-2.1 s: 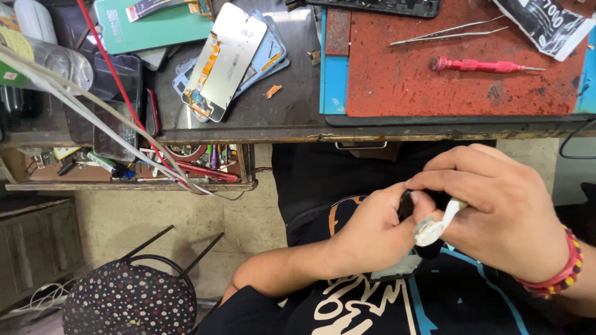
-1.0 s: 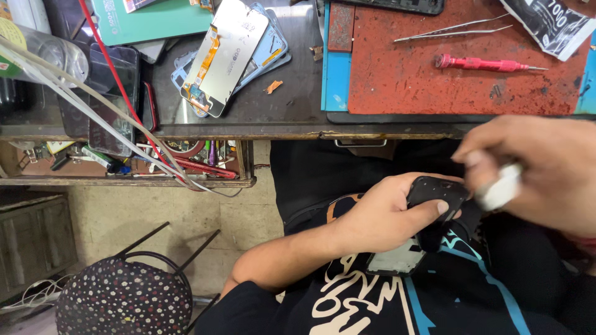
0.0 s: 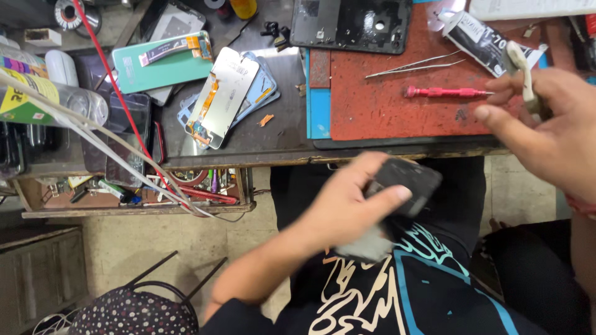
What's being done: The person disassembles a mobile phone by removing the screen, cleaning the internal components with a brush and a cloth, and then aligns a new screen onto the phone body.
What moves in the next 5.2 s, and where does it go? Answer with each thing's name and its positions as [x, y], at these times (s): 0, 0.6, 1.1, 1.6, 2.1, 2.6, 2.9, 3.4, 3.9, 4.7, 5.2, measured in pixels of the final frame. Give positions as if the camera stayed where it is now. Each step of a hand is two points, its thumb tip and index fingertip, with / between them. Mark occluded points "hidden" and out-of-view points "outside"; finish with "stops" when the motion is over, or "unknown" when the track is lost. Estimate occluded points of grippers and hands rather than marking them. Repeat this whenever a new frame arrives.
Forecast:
phone body midframe: [391, 207] [382, 139] [389, 125] [400, 113] [408, 113] [405, 105] [406, 93] [422, 97] [400, 106] [395, 108] [390, 112]
white toothbrush: [528, 86] [585, 94] outside outside [565, 138] [522, 116] [508, 106] [489, 123] [447, 143] [459, 176] [517, 129]
red screwdriver: [445, 92] [526, 80] [553, 105] [547, 115] [524, 115] [499, 101] [487, 93] [495, 89] stops
left hand: [403, 194]/[409, 170] [412, 142]/[421, 126] [416, 129]/[435, 107] [420, 113]/[468, 54] [394, 104]/[454, 78] [388, 146]/[404, 92] [396, 123]/[407, 74] [401, 113]/[406, 98] [396, 142]/[407, 107] [379, 157]/[384, 118] [377, 160]/[380, 120]
right hand: [475, 118]/[483, 97] [525, 101]/[534, 82] [556, 117]/[559, 100] [552, 127]/[551, 110] [528, 124]/[532, 112] [498, 108]/[509, 100] [491, 104]/[504, 95] [440, 115]/[480, 64] [445, 124]/[441, 104] [452, 154]/[450, 135] [477, 121]/[488, 103]

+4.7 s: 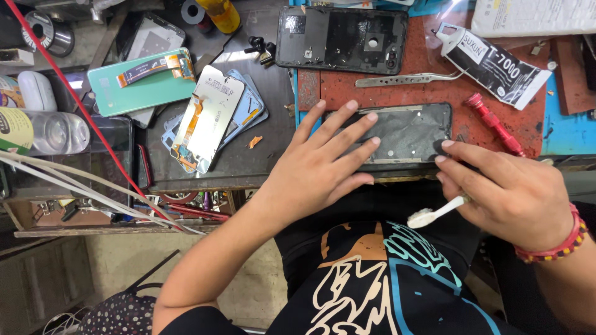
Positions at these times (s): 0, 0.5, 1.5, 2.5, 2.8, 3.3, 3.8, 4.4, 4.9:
white toothbrush: [454, 204] [514, 156] [406, 99] [409, 101] [447, 96] [490, 99] [535, 101] outside outside
left hand: [371, 184]/[376, 144] [369, 185]/[371, 145] [373, 178]/[370, 142] [373, 178]/[371, 143] [373, 179]/[372, 144] [373, 177]/[372, 142] [344, 198]/[331, 167] [306, 204]/[299, 194] [220, 146]/[172, 120]
right hand: [448, 179]/[446, 161] [475, 146]/[486, 128] [399, 106]/[411, 97] [407, 107]/[417, 98] [435, 104]/[445, 95] [496, 123]/[505, 116] [507, 123]/[510, 108] [406, 10]/outside [413, 8]/outside

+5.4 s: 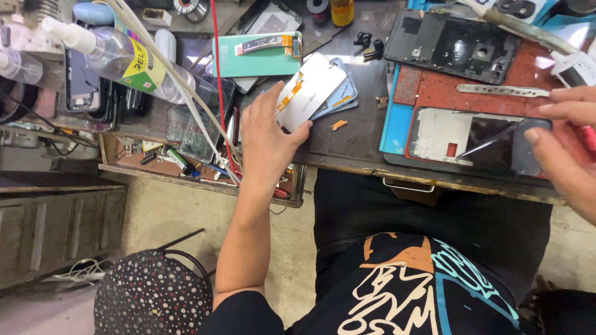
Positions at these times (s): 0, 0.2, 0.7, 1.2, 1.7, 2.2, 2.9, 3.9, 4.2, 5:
phone body midframe: [479, 140] [479, 140] [479, 140] [479, 140] [491, 144] [487, 146] [485, 149] [502, 149] [499, 151] [484, 102]
phone screen with silver back and orange flex cable: [307, 93] [316, 95] [547, 255] outside outside [553, 263] outside [588, 250] [589, 266] outside
left hand: [308, 127]/[281, 83] [313, 139]/[285, 96] [479, 292]/[485, 212] [504, 201]/[516, 169] [473, 160]/[469, 132] [460, 142]/[476, 122] [460, 147]/[460, 124] [518, 170]/[530, 112] [491, 167]/[505, 119] [504, 91]/[487, 77]
right hand: [536, 136]/[550, 114] [525, 168]/[544, 154] [500, 293]/[533, 195] outside [564, 302]/outside [529, 292]/[560, 219] [559, 279]/[592, 203] [556, 281]/[586, 206] [586, 295]/[572, 210] [579, 263]/outside

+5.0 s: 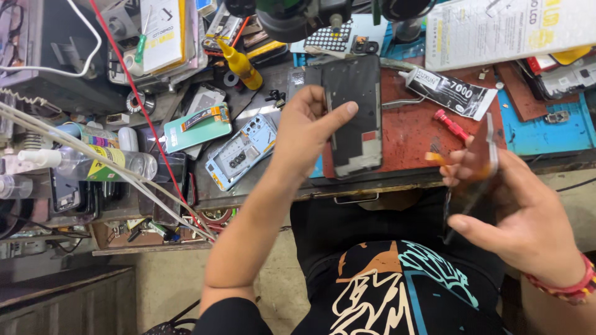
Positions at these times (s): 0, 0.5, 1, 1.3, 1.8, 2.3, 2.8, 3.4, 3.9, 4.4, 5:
phone body midframe: [353, 116] [350, 134] [347, 136] [350, 126] [353, 123] [369, 120] [363, 153] [377, 201] [386, 204] [376, 197] [379, 168]
phone screen with silver back and orange flex cable: [473, 177] [410, 144] [380, 134] [374, 119] [369, 120] [374, 120] [367, 155] [378, 205] [385, 207] [374, 200] [379, 166]
left hand: [352, 107]/[341, 100] [345, 137]/[336, 126] [348, 152]/[339, 141] [354, 147]/[345, 146] [349, 151]/[347, 139] [368, 168]/[361, 142] [349, 175]/[347, 150] [349, 205]/[335, 187] [353, 212]/[338, 167] [337, 208]/[328, 187] [342, 175]/[344, 153]
right hand: [455, 221]/[468, 150] [402, 190]/[420, 116] [377, 182]/[391, 111] [366, 166]/[381, 97] [359, 168]/[380, 96] [367, 163]/[382, 108] [378, 174]/[396, 124] [394, 215]/[402, 185] [408, 217]/[411, 197] [422, 213]/[428, 189] [435, 170]/[415, 138]

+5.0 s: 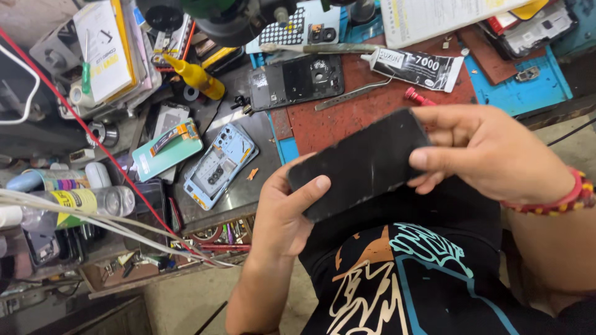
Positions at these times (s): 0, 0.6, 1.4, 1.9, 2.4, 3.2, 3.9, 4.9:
phone body midframe: [359, 167] [359, 159] [343, 140] [327, 155] [320, 194] [334, 127] [328, 119] [311, 127]
phone screen with silver back and orange flex cable: [359, 165] [362, 154] [344, 156] [333, 157] [325, 190] [365, 137] [375, 135] [414, 119]
left hand: [324, 182]/[323, 158] [323, 186]/[325, 156] [309, 169]/[323, 162] [305, 171]/[279, 125] [319, 224]/[308, 137] [366, 165]/[322, 85] [361, 158]/[313, 65] [342, 171]/[302, 77]
right hand: [417, 158]/[391, 128] [424, 138]/[398, 118] [403, 124]/[386, 119] [379, 169]/[378, 157] [371, 211]/[357, 203] [385, 136]/[347, 86] [387, 122]/[364, 93] [453, 100]/[433, 64]

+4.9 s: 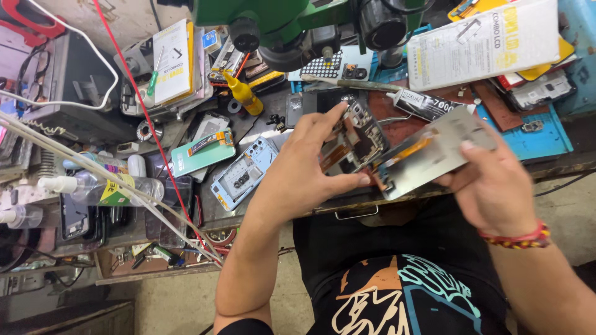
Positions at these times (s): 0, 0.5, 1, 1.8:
phone body midframe: [348, 141] [372, 158] [363, 168] [363, 168]
phone screen with silver back and orange flex cable: [433, 154] [510, 40] [402, 103] [354, 82]
left hand: [366, 185]/[343, 103] [377, 191]/[372, 118] [379, 187]/[342, 126] [353, 117]/[335, 56]
right hand: [470, 141]/[455, 109] [580, 39]/[537, 13] [454, 85]/[429, 64] [459, 114]/[467, 90]

